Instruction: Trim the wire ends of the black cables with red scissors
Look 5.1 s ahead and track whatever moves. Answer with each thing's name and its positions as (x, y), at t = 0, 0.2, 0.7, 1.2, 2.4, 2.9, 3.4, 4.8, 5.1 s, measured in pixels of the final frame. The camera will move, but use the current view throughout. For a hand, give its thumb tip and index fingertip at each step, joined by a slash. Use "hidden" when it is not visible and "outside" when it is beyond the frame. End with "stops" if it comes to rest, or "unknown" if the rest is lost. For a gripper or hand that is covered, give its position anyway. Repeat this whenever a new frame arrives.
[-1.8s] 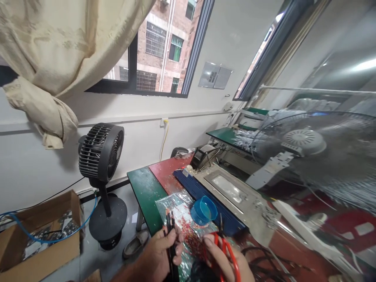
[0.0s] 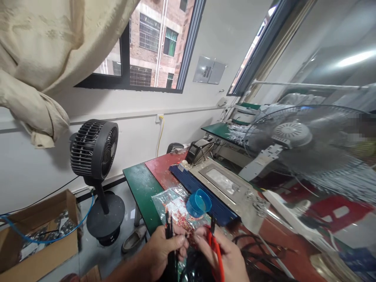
red-handled scissors: (215, 245) (209, 244) (207, 244) (209, 242) (209, 243) hidden hidden (207, 248) (207, 247)
bundle of black cables: (170, 241) (170, 240) (173, 238) (171, 240) (169, 239) (160, 226) (164, 226) (174, 239) (174, 240)
left hand: (187, 236)/(185, 239) (188, 238)/(183, 235) (191, 238)/(187, 236) (191, 247)/(188, 246) (190, 244)/(186, 250) (178, 223)/(176, 227) (183, 226)/(180, 230) (190, 239)/(188, 259) (191, 240)/(190, 259)
right hand: (195, 235)/(196, 240) (190, 238)/(194, 242) (191, 239)/(194, 247) (192, 241)/(196, 249) (191, 239)/(195, 250) unknown

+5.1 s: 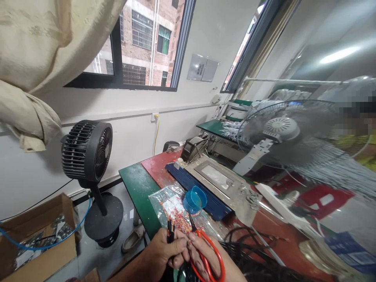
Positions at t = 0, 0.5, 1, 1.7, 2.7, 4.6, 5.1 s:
red-handled scissors: (203, 243) (202, 240) (201, 240) (201, 241) (201, 240) hidden (225, 210)
bundle of black cables: (170, 238) (169, 235) (168, 236) (168, 236) (168, 237) hidden (162, 232)
left hand: (187, 237)/(186, 256) (184, 232)/(183, 249) (184, 232)/(183, 249) (181, 231)/(180, 247) (187, 239)/(185, 242) unknown
right hand: (189, 229)/(191, 258) (189, 227)/(187, 251) (187, 228)/(186, 250) (185, 230)/(186, 251) (186, 229)/(189, 252) unknown

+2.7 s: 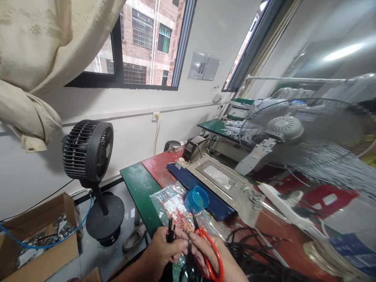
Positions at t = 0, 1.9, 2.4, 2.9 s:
red-handled scissors: (204, 241) hidden (227, 211) (218, 201)
bundle of black cables: (170, 237) hidden (164, 233) (165, 224)

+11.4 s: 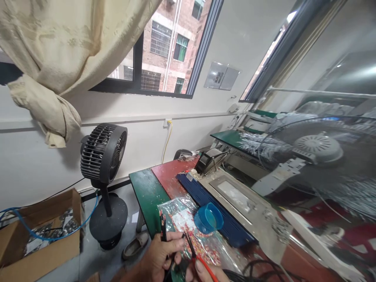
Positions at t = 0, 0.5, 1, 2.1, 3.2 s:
red-handled scissors: hidden hidden hidden (215, 263) (229, 261)
bundle of black cables: (164, 237) (164, 238) (164, 241) (187, 269) (183, 256)
left hand: (183, 238)/(184, 239) (186, 240)/(183, 239) (188, 247)/(184, 243) outside (198, 244)/(196, 257)

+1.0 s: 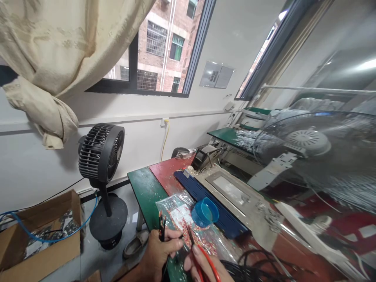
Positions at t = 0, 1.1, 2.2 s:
red-handled scissors: hidden (210, 253) (224, 250)
bundle of black cables: (162, 235) (184, 260) (180, 248)
left hand: (185, 239)/(182, 237) (198, 272)/outside (194, 236)/(193, 249)

